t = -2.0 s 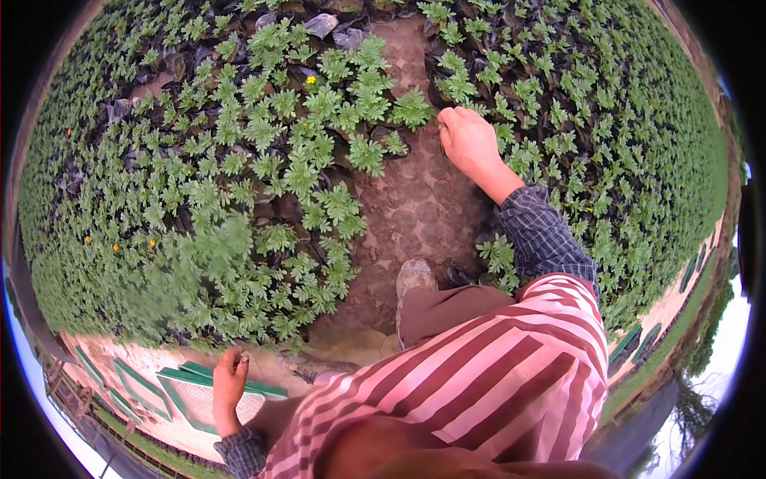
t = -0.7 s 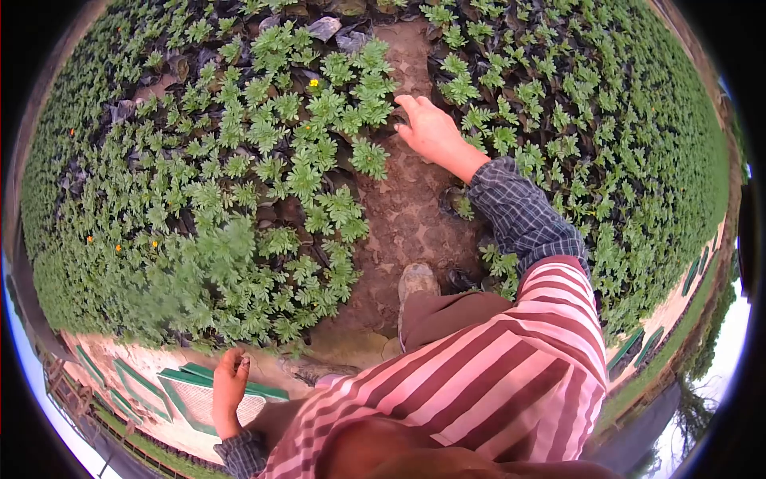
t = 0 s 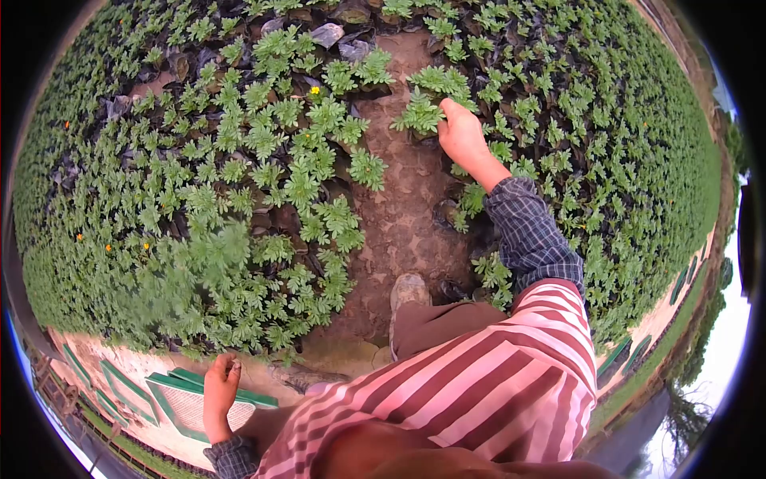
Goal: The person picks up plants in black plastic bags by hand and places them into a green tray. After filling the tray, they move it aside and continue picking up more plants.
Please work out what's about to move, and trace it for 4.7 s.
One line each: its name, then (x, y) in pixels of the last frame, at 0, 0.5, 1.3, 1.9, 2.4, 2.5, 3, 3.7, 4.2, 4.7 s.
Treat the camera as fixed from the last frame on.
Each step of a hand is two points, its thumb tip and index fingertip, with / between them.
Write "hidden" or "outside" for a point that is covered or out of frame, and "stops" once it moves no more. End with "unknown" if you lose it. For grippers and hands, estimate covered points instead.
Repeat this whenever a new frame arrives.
small crumpled black plastic bag: (354, 49) (354, 49) (354, 49) (348, 53) (240, 359) (248, 368) (260, 371) (264, 373) (272, 378) (254, 382)
muddy black plastic bag: (327, 35) (327, 35) (327, 35) (327, 35) (327, 35) (321, 36) (332, 32) (250, 95) (272, 357) (280, 358)
bunch of leafy seedlings in black bags: (430, 102) (413, 38) (417, 33) stops
seedling in black bag: (373, 69) (373, 69) (407, 67) hidden hidden hidden hidden hidden hidden hidden
left hand: (237, 365)/(232, 357) (243, 376)/(237, 366) (241, 379)/(234, 368) (240, 377)/(235, 367) (205, 341)/(224, 340) (211, 346)/(232, 347) (233, 356)/(252, 350) (243, 367)/(243, 317) (239, 355)/(272, 327) (214, 356)/(250, 329)
right hand: (441, 121)/(445, 113) (418, 45)/(421, 40) (419, 54)/(421, 52) (359, 59)/(352, 43) (262, 90)/(256, 80) (328, 37)/(317, 29) (336, 40)/(334, 35) (270, 98)/(265, 93) (279, 361)/(273, 358) (297, 123)/(293, 118)

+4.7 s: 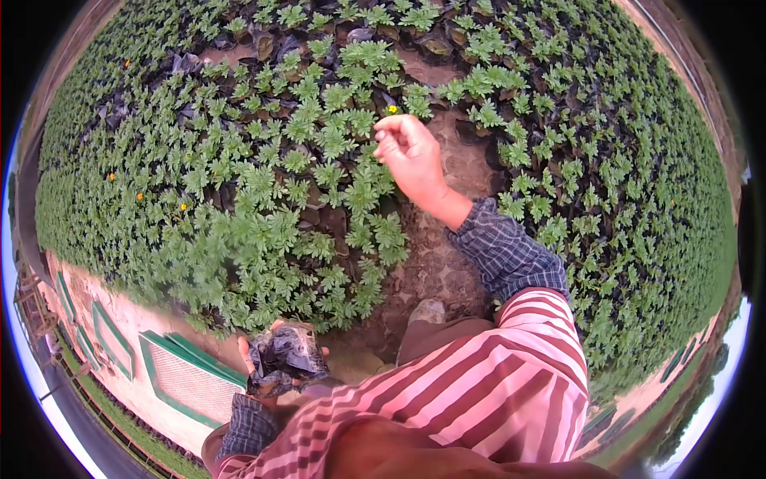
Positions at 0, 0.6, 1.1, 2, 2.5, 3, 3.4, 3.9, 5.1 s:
small crumpled black plastic bag: (268, 366) (274, 368) (275, 368) (277, 370) (277, 366) (281, 375) (277, 372) (281, 372) (279, 363)
muddy black plastic bag: (297, 350) (303, 351) (304, 352) (307, 356) (308, 354) (311, 361) (307, 359) (312, 358) (312, 354)
bagged seedling with yellow flower: (393, 110) (393, 110) (393, 110) (393, 110) (393, 110) (393, 110) (393, 110) (393, 111) (475, 182)
seedling in black bag: (416, 101) (416, 101) (416, 101) (417, 110) (468, 149) stops
small seedling in black bag: hidden hidden (437, 67) (429, 77) (429, 77) (427, 75) (440, 81) stops
left hand: (233, 332)/(278, 314) (240, 335)/(285, 322) (241, 336)/(285, 320) (243, 337)/(291, 324) (246, 331)/(294, 322) (248, 347)/(293, 331) (245, 345)/(288, 329) (251, 342)/(296, 325) (250, 331)/(300, 320)
right hand: (382, 136)/(379, 131) (433, 108)/(421, 97) (438, 79)/(443, 76) (429, 122)/(430, 118) (491, 122)/(494, 119) (448, 72)/(443, 68) (454, 70)/(450, 65) (408, 120)/(401, 115) (486, 187)/(487, 175)

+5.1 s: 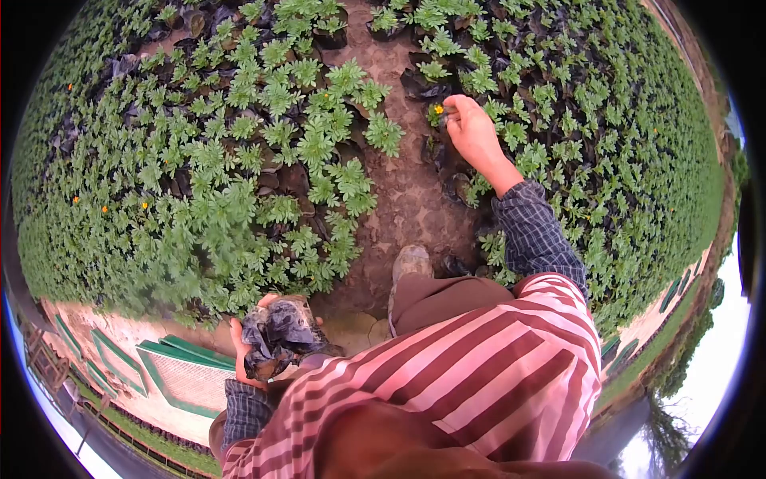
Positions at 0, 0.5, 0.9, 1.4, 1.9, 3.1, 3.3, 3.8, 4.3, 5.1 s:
seedling in black bag: (370, 96) (370, 96) (370, 96) (381, 95) (441, 205) hidden hidden hidden hidden hidden
seedling in black bag: (383, 134) (383, 134) (383, 134) (383, 134) (383, 134) (406, 205) (446, 254) hidden hidden hidden
seedling in black bag: hidden hidden hidden hidden hidden hidden hidden (354, 180) (353, 178) (426, 239)
right hand: (451, 118)/(450, 104) (442, 145)/(445, 139) (444, 137)/(443, 132) (399, 124)/(393, 118) (463, 220)/(465, 213) (419, 220)/(417, 211) (464, 263)/(459, 254) (448, 231)/(449, 226) (357, 151)/(364, 143) (410, 160)/(415, 150)

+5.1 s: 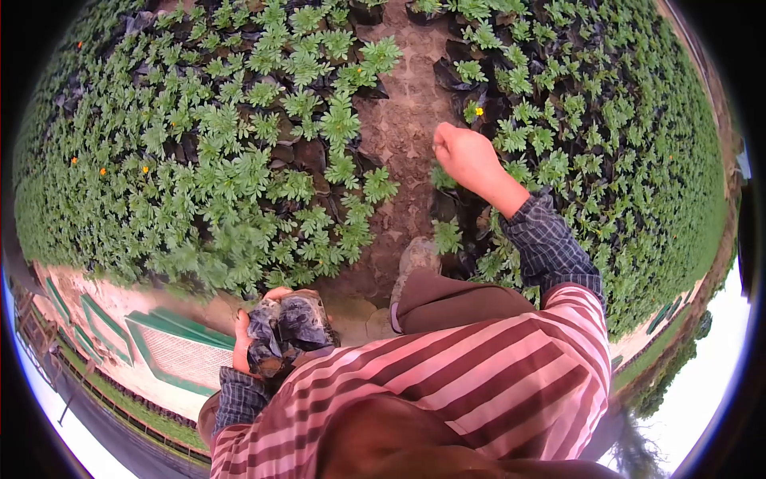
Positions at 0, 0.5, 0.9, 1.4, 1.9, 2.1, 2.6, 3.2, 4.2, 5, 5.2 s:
leafy seedling in black bag: (378, 59) (377, 61) (413, 45) (415, 49) (419, 54) (419, 54) hidden hidden hidden hidden hidden
seedling in black bag: (367, 10) (367, 10) (367, 10) (365, 1) (396, 22) (421, 107) (431, 104) hidden hidden hidden hidden
seedling in black bag: hidden hidden hidden hidden hidden hidden hidden hidden (334, 23) (384, 47) (384, 47)
left hand: (237, 306)/(289, 289) (241, 315)/(292, 296) (236, 313)/(286, 296) (237, 318)/(285, 300) (234, 321)/(283, 299) (231, 316)/(281, 293) (236, 316)/(284, 297) (243, 321)/(285, 301) (236, 322)/(284, 302) stops
right hand: (438, 151)/(444, 141) (379, 81)/(379, 69) (423, 57)/(427, 48) (380, 2)/outside (409, 21)/(413, 10) (433, 103)/(436, 91) (393, 22)/(395, 18) outside (351, 44)/(350, 36) (355, 105)/(359, 91) (357, 104)/(355, 95)

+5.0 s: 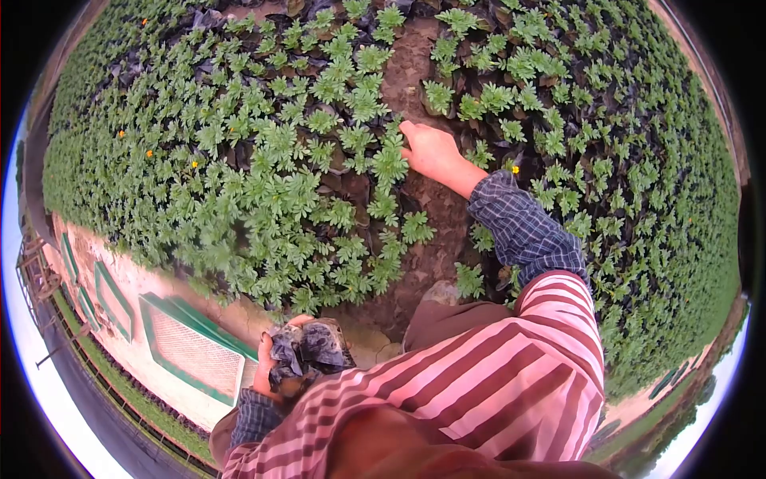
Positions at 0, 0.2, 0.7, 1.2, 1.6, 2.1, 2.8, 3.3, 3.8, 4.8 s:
green mesh tray: (195, 350) (195, 350) (195, 350) (195, 350) (195, 350) (195, 350) (195, 350) (195, 350) (195, 350) (217, 375)
small crumpled black plastic bag: (287, 357) (290, 359) (286, 358) (278, 333) (292, 334) (257, 432) outside outside (193, 433) (269, 406)
muddy black plastic bag: (322, 342) (326, 345) (322, 344) (319, 319) (332, 325) (246, 426) outside outside (290, 465) (284, 446)
small seedling in black bag: (393, 127) (390, 123) (431, 136) (480, 175) (480, 175) hidden hidden hidden hidden hidden
left hand: (259, 329)/(309, 318) (264, 331)/(313, 319) (261, 328)/(309, 318) (260, 287)/(318, 288) (269, 288)/(324, 290) (204, 402)/(250, 423) (180, 469)/outside outside (175, 429)/(179, 426) (259, 397)/(261, 402)
right hand: (405, 148)/(410, 136) (406, 147)/(405, 138) (443, 148)/(448, 140) (486, 207)/(484, 193) (426, 333)/(425, 297) (279, 439)/(240, 428) outside outside outside (294, 470)/(277, 466)

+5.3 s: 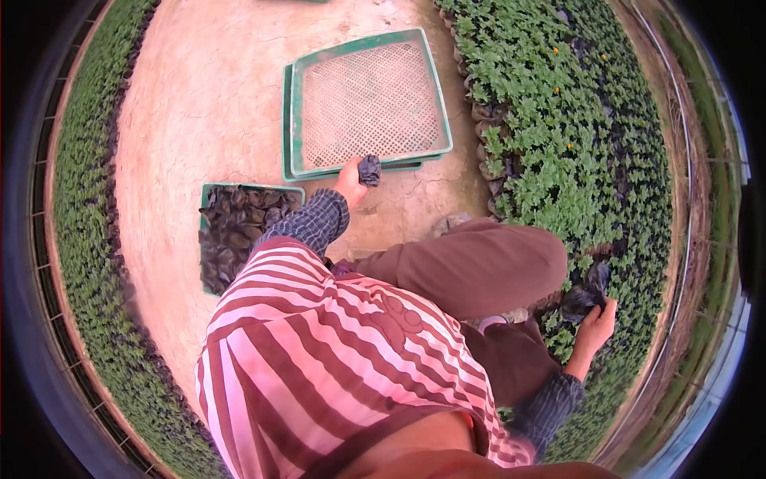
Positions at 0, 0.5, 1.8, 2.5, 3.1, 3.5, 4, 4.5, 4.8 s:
green mesh tray: (369, 105) (349, 92) (344, 83) (330, 96) (323, 223) (335, 195) (316, 76) outside outside
small crumpled black plastic bag: (369, 170) (334, 147) hidden (280, 156) (268, 202) (260, 246) (217, 160) outside (256, 3)
muddy black plastic bag: (586, 295) (581, 295) (590, 289) (593, 299) (591, 298) (590, 306) (592, 327) (592, 338) (583, 344)
left hand: (362, 156)/(369, 156) (328, 136)/(333, 134) (328, 139)/(318, 131) (293, 129)/(280, 121) (251, 255)/(236, 240) (281, 216)/(261, 192) (240, 118)/(218, 104) outside outside
right hand: (600, 306)/(605, 297) (597, 306)/(601, 298) (600, 305)/(605, 298) (607, 314)/(612, 306) (605, 309)/(611, 305) (606, 318)/(611, 314) (603, 337)/(611, 336) (603, 348)/(610, 349) (595, 356)/(602, 354)

